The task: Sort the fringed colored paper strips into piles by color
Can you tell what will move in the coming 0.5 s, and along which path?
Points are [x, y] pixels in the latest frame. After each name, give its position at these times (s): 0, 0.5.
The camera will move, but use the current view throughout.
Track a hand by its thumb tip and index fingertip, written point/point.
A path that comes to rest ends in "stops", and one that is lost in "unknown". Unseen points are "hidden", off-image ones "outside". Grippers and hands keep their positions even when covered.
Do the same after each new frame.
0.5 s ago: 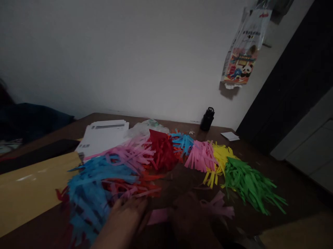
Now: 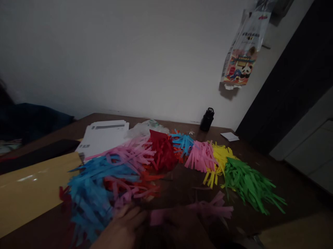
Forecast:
right hand: [161, 225]/[165, 233] [168, 218]/[169, 223]

